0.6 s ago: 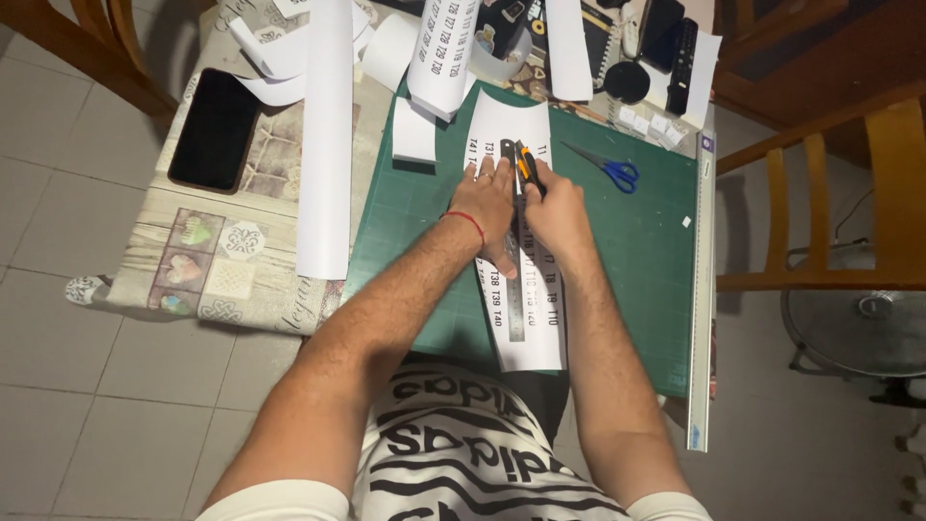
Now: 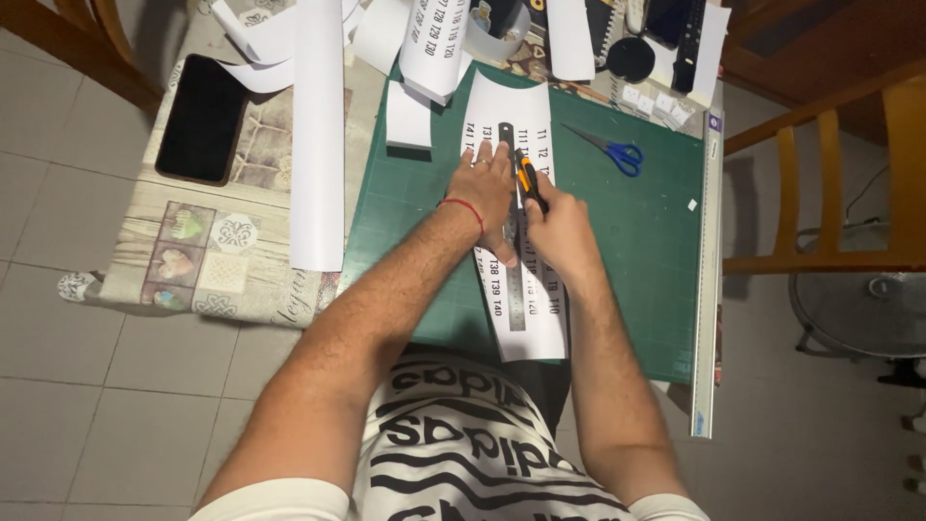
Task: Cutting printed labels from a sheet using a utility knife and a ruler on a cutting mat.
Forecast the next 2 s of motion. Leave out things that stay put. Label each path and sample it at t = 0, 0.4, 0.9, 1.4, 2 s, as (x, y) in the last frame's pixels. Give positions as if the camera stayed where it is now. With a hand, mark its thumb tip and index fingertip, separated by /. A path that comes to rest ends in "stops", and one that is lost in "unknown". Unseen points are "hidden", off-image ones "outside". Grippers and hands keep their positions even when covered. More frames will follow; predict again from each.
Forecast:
orange and black utility knife: (530, 178) (532, 220) (534, 262) (536, 301) (538, 350)
right hand: (531, 202)/(536, 176) (539, 250)/(543, 219) (536, 290)/(542, 259) (547, 332)/(548, 292) (544, 391)/(551, 345)

